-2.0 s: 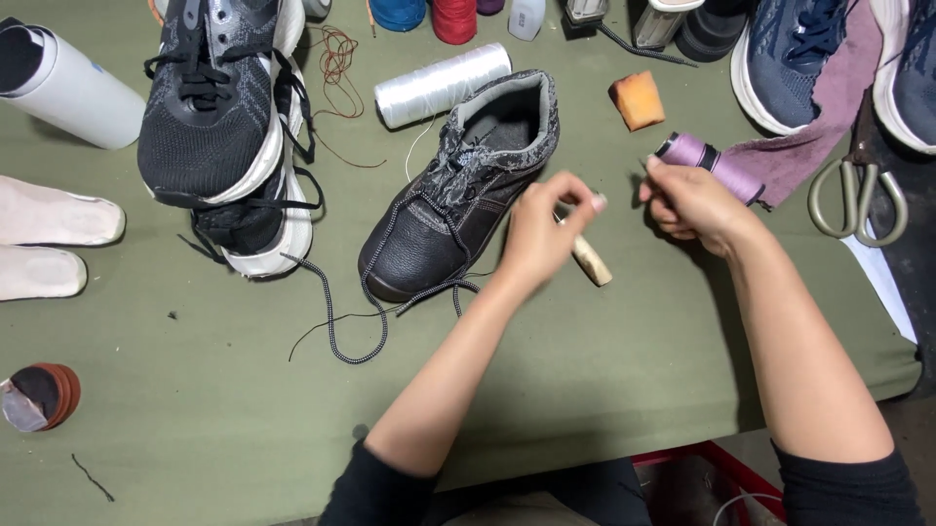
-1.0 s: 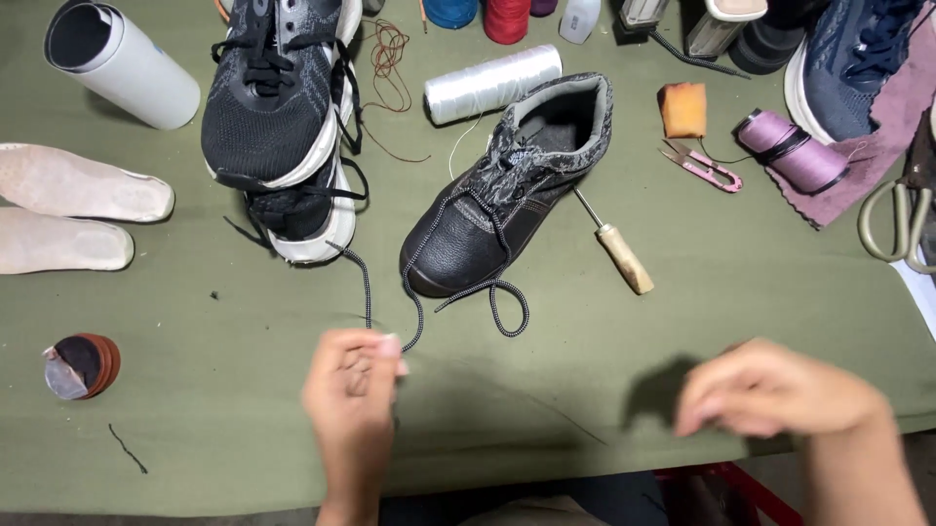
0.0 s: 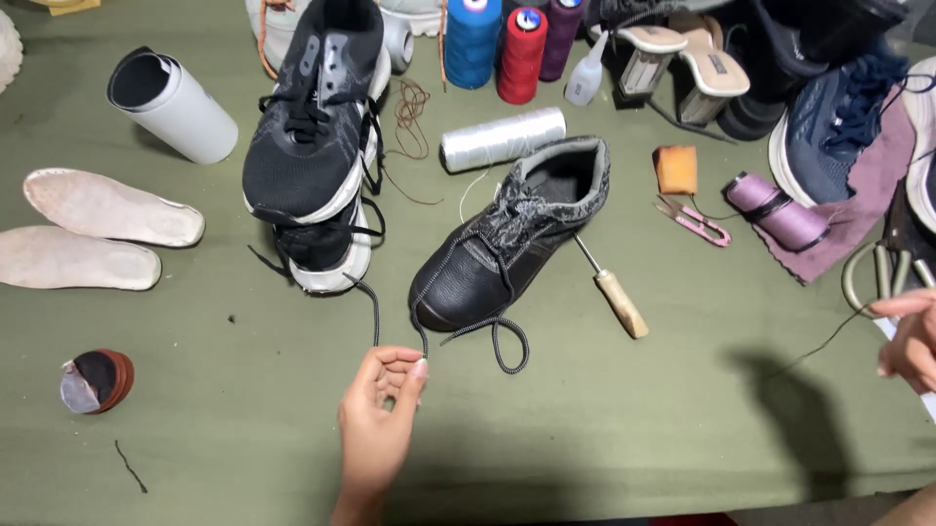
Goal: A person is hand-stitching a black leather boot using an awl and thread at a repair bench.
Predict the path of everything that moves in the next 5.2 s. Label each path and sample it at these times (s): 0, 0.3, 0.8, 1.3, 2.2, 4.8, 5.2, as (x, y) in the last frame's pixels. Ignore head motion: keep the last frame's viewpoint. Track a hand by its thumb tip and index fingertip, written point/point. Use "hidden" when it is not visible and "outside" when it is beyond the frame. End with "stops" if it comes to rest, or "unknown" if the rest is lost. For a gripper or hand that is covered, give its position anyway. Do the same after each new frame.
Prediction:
black leather boot: (509, 237) (509, 237) (509, 237) (512, 230) (510, 236) (471, 290) (487, 283)
length of black thread: (826, 340) (745, 272) stops
left hand: (419, 366)/(420, 362) (432, 346)/(406, 314) (401, 378)/(406, 385) (227, 458)/(233, 414) (323, 475)/(320, 419) unknown
right hand: outside/(873, 305) (649, 315)/(654, 275) (516, 327)/(518, 333) (402, 521)/outside (450, 432)/(423, 443) (613, 278)/(630, 247) (630, 309)/(624, 283)

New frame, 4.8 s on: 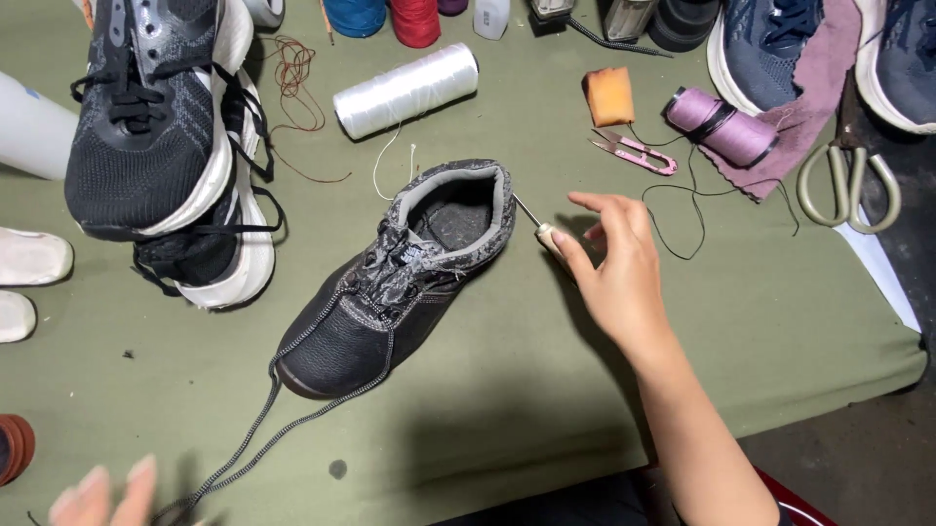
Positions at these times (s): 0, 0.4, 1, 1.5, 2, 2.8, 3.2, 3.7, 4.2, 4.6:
black leather boot: (398, 278) (415, 267) (406, 259) (438, 274) (447, 254) stops
wooden-handled awl: (551, 238) (575, 248) (576, 318) (551, 334) (544, 342) (549, 398) (548, 395) (550, 397) (547, 379) (542, 379)
right hand: (552, 237)/(566, 200) (579, 266)/(570, 238) (577, 331)/(567, 300) (546, 347)/(551, 317) (537, 354)/(535, 313) (548, 407)/(533, 358) (548, 401)/(530, 353) (555, 400)/(532, 356) (555, 398)/(541, 343) (562, 394)/(548, 357)

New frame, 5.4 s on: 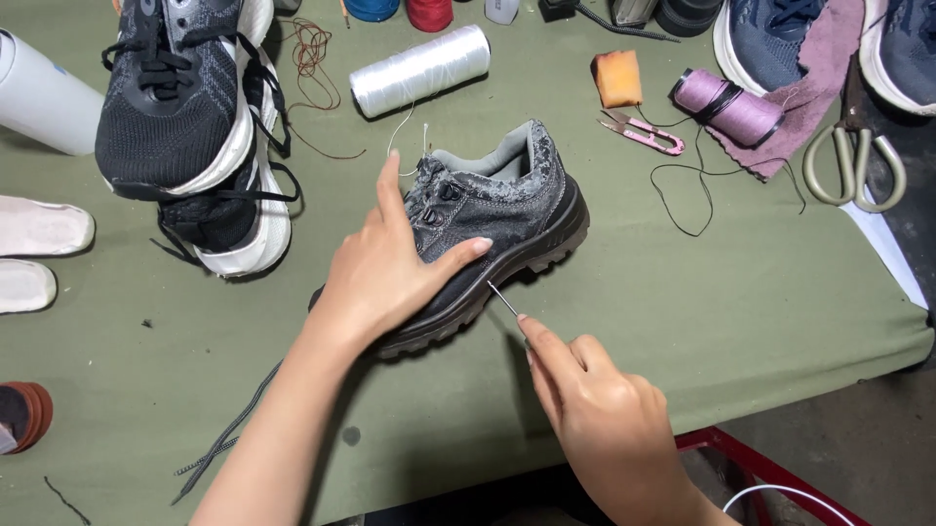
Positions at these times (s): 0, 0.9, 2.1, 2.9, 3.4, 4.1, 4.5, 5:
wooden-handled awl: (526, 329) (547, 341) (517, 320) (515, 327) (530, 328) (533, 331) (524, 326) (515, 319)
left hand: (483, 240)/(395, 162) (499, 258)/(424, 203) (506, 278)/(430, 218) (503, 288)/(430, 216) (499, 293)/(440, 221) stops
right hand: (537, 355)/(530, 321) (566, 370)/(529, 324) (540, 340)/(531, 331) (547, 351)/(526, 332) (546, 337)/(533, 322) (546, 350)/(527, 331) (532, 320)/(520, 315) (527, 329)/(516, 314)

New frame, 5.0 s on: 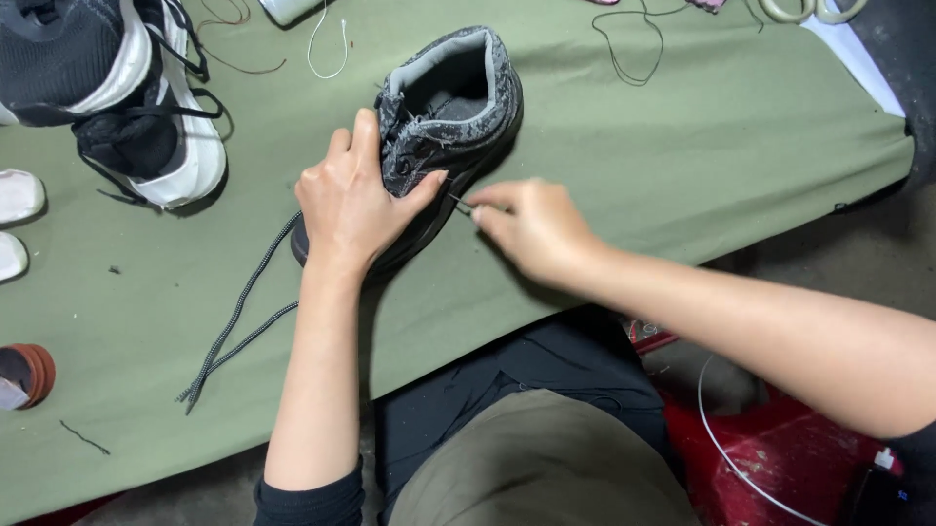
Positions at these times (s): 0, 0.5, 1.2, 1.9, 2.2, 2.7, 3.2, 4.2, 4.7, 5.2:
black leather boot: (417, 146) (416, 145) (422, 186) (421, 194) (383, 183) (382, 183) (382, 183) (367, 180) (350, 169) (366, 145)
wooden-handled awl: (474, 213) (471, 211) (468, 233) (462, 214) (460, 205) (468, 220) stops
length of black thread: (648, 26) (648, 26) (648, 26) (648, 26) (648, 26) (650, 16) (517, 243) (392, 298) (390, 296) (388, 285)
left hand: (441, 186)/(368, 117) (441, 189)/(369, 117) (449, 235)/(355, 142) (382, 217)/(308, 162) (405, 193)/(316, 117) (400, 193)/(281, 97) (512, 337)/(508, 304) (372, 207)/(368, 222) (370, 227)/(366, 235) (368, 255)/(359, 268)
right hand: (482, 216)/(472, 206) (485, 224)/(460, 205) (479, 254)/(469, 230) (484, 274)/(501, 277) (477, 197)/(482, 175) (611, 83)/(619, 85) (513, 340)/(525, 333) (368, 119)/(403, 120) (295, 148)/(325, 173) (483, 165)/(479, 165)

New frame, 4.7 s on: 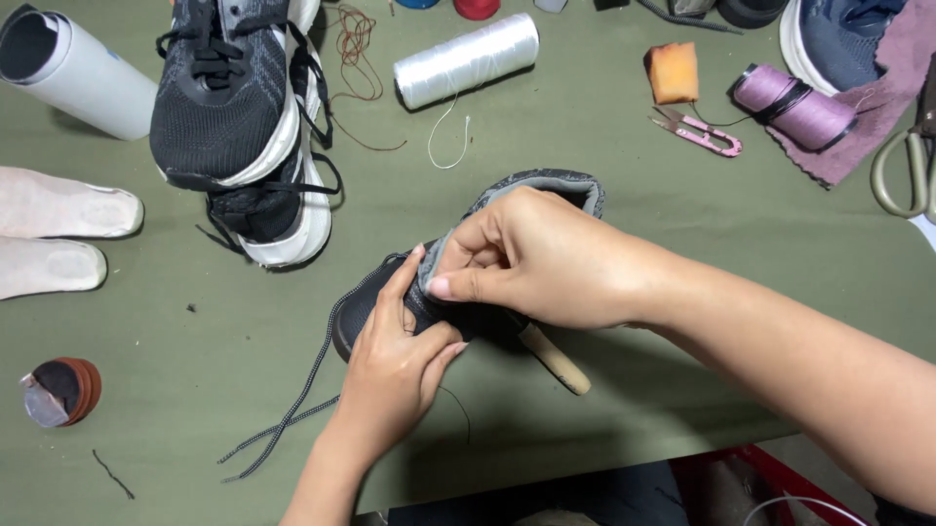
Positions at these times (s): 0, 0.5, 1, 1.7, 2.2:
black leather boot: (446, 270) (474, 259) (474, 259) (463, 273) (472, 282)
length of black thread: (462, 412) (482, 422) (678, 254) (523, 279) (539, 292)
left hand: (457, 338)/(451, 344) (463, 385)/(451, 395) (535, 319)/(525, 326) (523, 292)/(507, 309) (524, 315)/(522, 324)
right hand: (432, 286)/(454, 314) (606, 332)/(591, 317) (701, 223)/(683, 220) (551, 254)/(552, 260) (597, 278)/(575, 285)

